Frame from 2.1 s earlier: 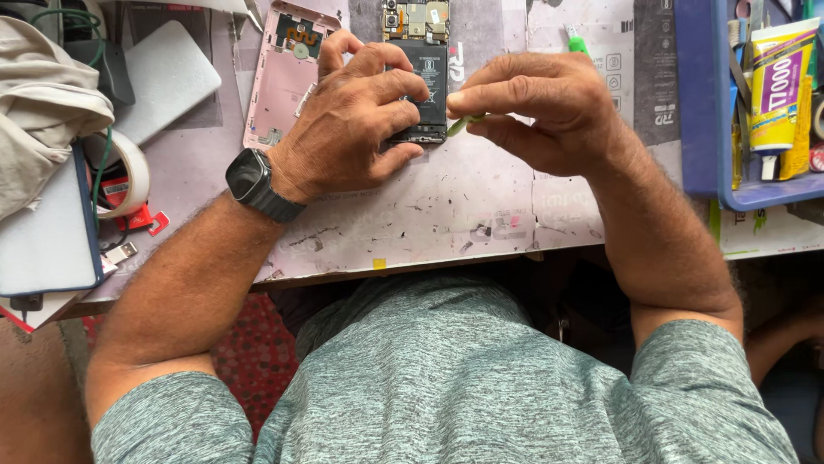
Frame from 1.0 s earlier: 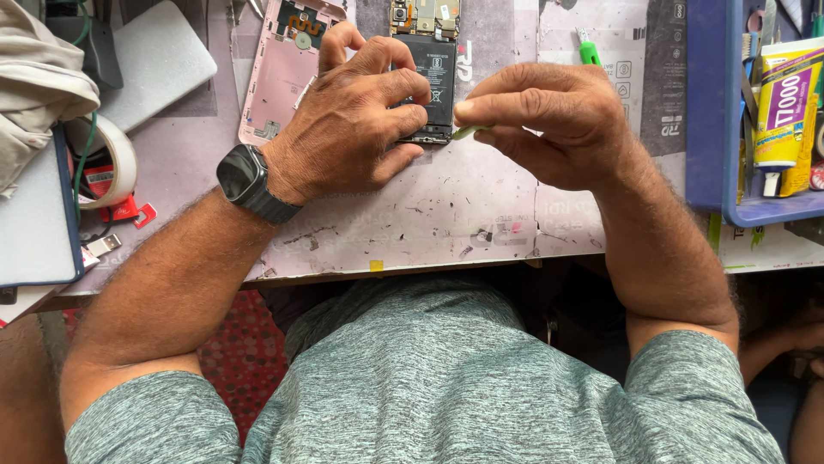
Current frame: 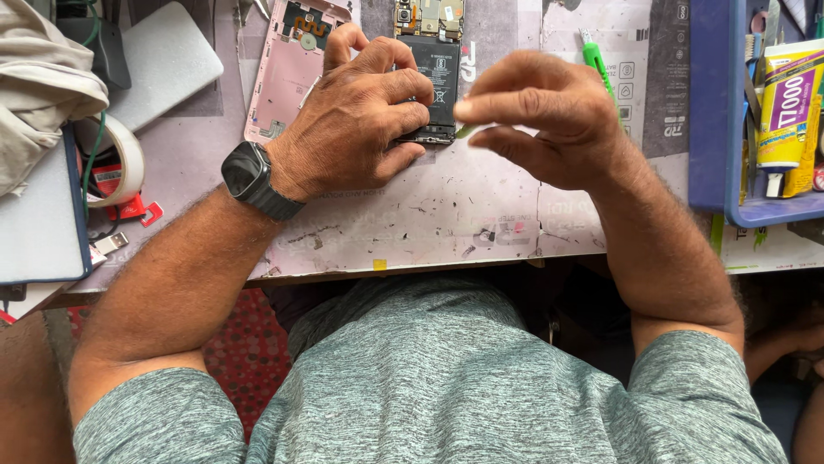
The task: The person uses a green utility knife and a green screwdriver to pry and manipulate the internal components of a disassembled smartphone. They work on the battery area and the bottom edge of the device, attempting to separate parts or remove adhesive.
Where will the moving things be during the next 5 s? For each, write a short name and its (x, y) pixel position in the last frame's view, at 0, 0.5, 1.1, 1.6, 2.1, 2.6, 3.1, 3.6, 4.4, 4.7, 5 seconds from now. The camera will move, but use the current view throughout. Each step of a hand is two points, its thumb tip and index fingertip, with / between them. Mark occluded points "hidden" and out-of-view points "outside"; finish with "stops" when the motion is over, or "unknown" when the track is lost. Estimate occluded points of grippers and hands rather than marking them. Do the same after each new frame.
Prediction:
green precision screwdriver: (467, 129) (474, 123) (488, 106) (482, 101) (507, 77) (489, 94) (480, 108) (464, 127) stops
left hand: (422, 155)/(418, 127) (419, 156)/(420, 126) (418, 157)/(411, 127) (421, 138)/(414, 135) (305, 110)/(299, 96) (406, 152)/(414, 132) (407, 152)/(414, 134) stops
right hand: (473, 142)/(465, 116) (464, 139)/(459, 104) (478, 119)/(478, 76) (487, 112)/(504, 54) (507, 83)/(533, 24) (480, 110)/(512, 66) (473, 120)/(491, 83) (463, 149)/(472, 111) (457, 142)/(460, 120) (461, 127)/(458, 107) (465, 127)/(458, 106)

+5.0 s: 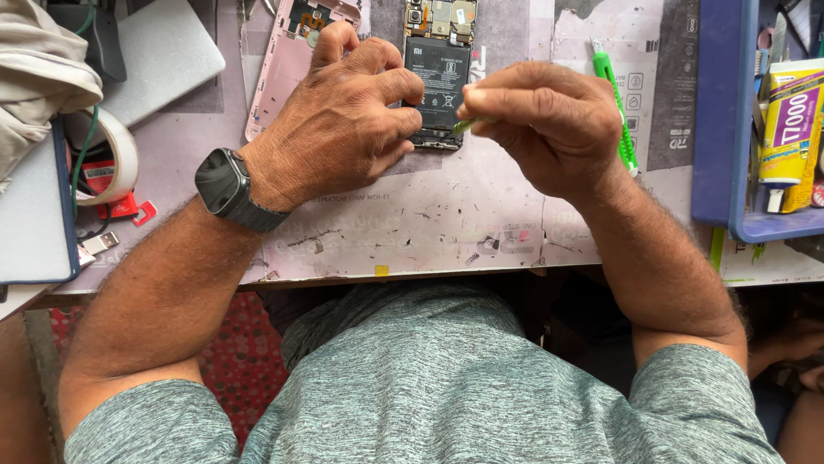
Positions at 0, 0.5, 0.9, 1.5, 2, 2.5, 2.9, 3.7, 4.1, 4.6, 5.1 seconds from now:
green precision screwdriver: (466, 124) (465, 128) (470, 126) (466, 128) (475, 118) (472, 121) (483, 119) (515, 92) (486, 87) (495, 112) (503, 132)
opened smartphone with exposed battery: (436, 72) (439, 74) (440, 76) (437, 75) (436, 74) (437, 74) (440, 74) (435, 72) (438, 72) (452, 62) (442, 72)
left hand: (411, 148)/(410, 132) (396, 146)/(422, 115) (391, 145)/(431, 98) (395, 147)/(438, 78) (398, 153)/(438, 78) (409, 158)/(423, 125) (409, 155)/(416, 127) (414, 157)/(411, 130) (414, 152)/(414, 130) (411, 152)/(425, 117) (412, 154)/(418, 119)
right hand: (472, 127)/(466, 105) (467, 143)/(470, 117) (472, 141)/(473, 115) (474, 134)/(472, 114) (477, 126)/(472, 103) (477, 127)/(472, 105) (474, 129)/(476, 95) (518, 95)/(530, 57) (483, 100)/(479, 71) (469, 109)/(472, 86) (598, 111)/(619, 102)

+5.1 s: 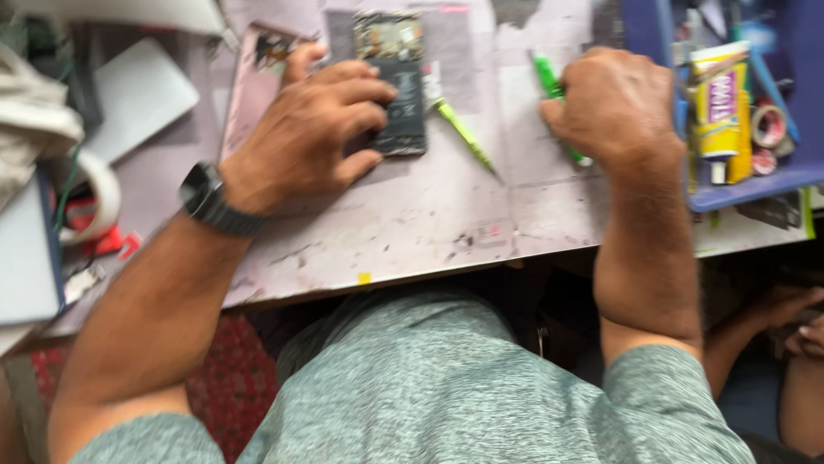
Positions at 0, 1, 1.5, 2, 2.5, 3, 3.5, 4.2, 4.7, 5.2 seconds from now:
green precision screwdriver: (461, 130) (461, 130) (515, 88) (613, 96) stops
green utility knife: (554, 88) (530, 91) (536, 96) (487, 146) (479, 112) (473, 110) (469, 96) (467, 88) (461, 80) (499, 122)
left hand: (378, 164)/(379, 130) (376, 161)/(378, 133) (376, 160)/(378, 132) (373, 170)/(376, 141) (374, 171)/(378, 142) (375, 172)/(378, 144) (376, 170)/(379, 146) (380, 169)/(386, 146) (379, 164)/(385, 148) (379, 168)/(379, 145)
right hand: (553, 106)/(572, 96) (537, 109)/(544, 101) (539, 106)/(547, 103) (448, 149)/(442, 120) (445, 136)/(440, 122) (438, 138)/(435, 121) (437, 120)/(433, 112) (434, 109)/(432, 110) (428, 99)/(429, 104) (454, 142)/(454, 125)

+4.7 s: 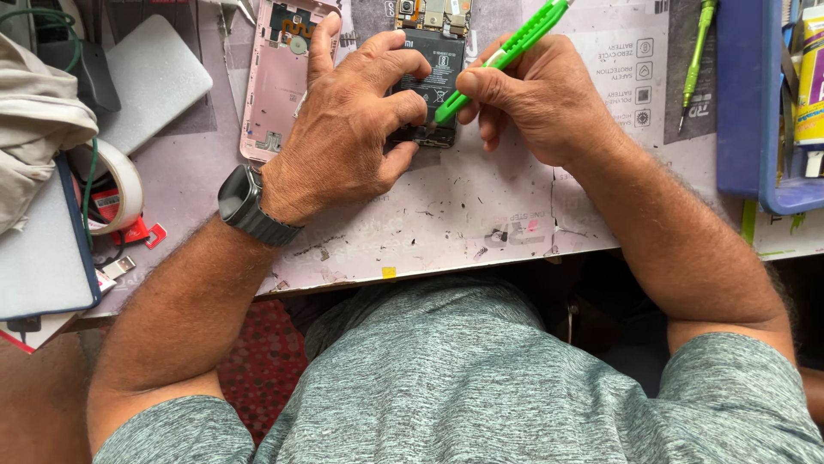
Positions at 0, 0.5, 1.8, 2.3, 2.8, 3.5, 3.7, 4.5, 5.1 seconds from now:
green utility knife: (506, 54) (545, 102) (536, 87) (533, 74) (533, 72) (483, 219) (558, 169) outside (539, 94)
opened smartphone with exposed battery: (430, 66) (432, 70) (431, 72) (431, 72) (432, 73) (439, 80) (436, 78) (438, 64) (417, 90)
left hand: (411, 145)/(418, 128) (411, 150)/(411, 126) (420, 150)/(417, 130) (418, 153)/(418, 130) (411, 149)/(419, 132) (395, 145)/(420, 127) (398, 144)/(420, 121) (356, 150)/(343, 117) (366, 108)/(395, 84)
right hand: (468, 74)/(469, 79) (495, 122)/(495, 103) (491, 108)/(486, 96) (491, 86)/(489, 93) (500, 84)/(494, 88) (465, 213)/(457, 194) (495, 162)/(496, 161) (445, 55)/(466, 8) (471, 122)/(459, 108)

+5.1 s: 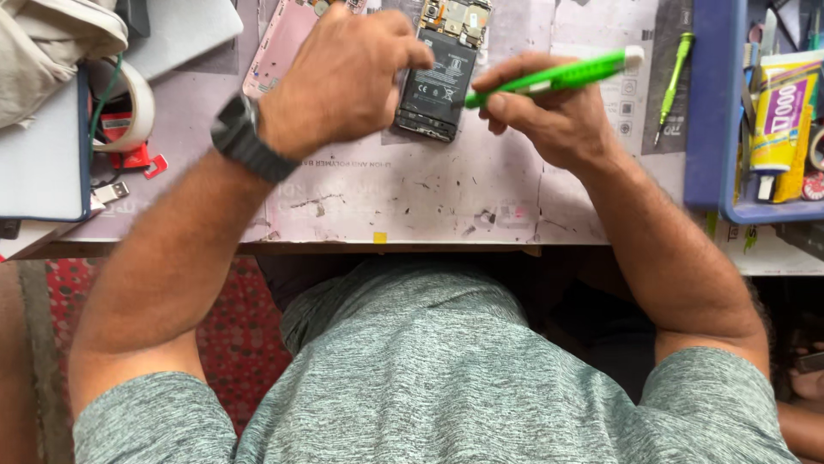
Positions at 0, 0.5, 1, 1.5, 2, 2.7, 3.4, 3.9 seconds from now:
green utility knife: (556, 79) (546, 94) (526, 120) (522, 117) (520, 92) (521, 75) (520, 69) (538, 68)
opened smartphone with exposed battery: (443, 67) (455, 69) (458, 74) (457, 74) (461, 73) (468, 72) stops
left hand: (394, 77)/(424, 59) (423, 95)/(437, 56) (426, 108)/(443, 64) (425, 106)/(441, 70) (429, 104)/(447, 74) (423, 142)/(435, 110) (426, 135)/(425, 113) (421, 137)/(412, 123)
right hand: (492, 98)/(482, 85) (502, 109)/(495, 97) (483, 132)/(481, 111) (480, 130)/(477, 112) (486, 102)/(481, 98) (485, 85)/(481, 90) (484, 81)/(482, 87) (509, 76)/(505, 77)

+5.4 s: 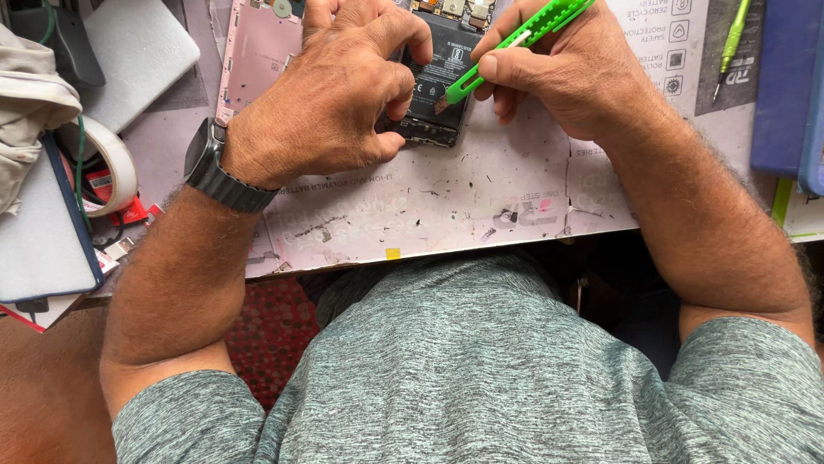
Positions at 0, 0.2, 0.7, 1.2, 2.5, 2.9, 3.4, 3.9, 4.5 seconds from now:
green utility knife: (519, 41) (518, 42) (519, 44) (520, 48) (522, 51) (513, 112) (503, 140) (508, 127) (506, 131)
left hand: (397, 143)/(383, 128) (398, 145)/(383, 128) (397, 143)/(383, 128) (398, 144)/(379, 128) (400, 144)/(382, 134) (400, 145)/(382, 134) (405, 135)/(394, 121) (404, 120)/(389, 128) (405, 129)/(399, 134)
right hand: (485, 64)/(482, 60) (485, 65)/(482, 62) (487, 66)/(484, 62) (488, 67)/(485, 63) (490, 75)/(486, 74) (462, 149)/(467, 107) (456, 158)/(469, 145) (457, 152)/(472, 133) (458, 159)/(471, 139)

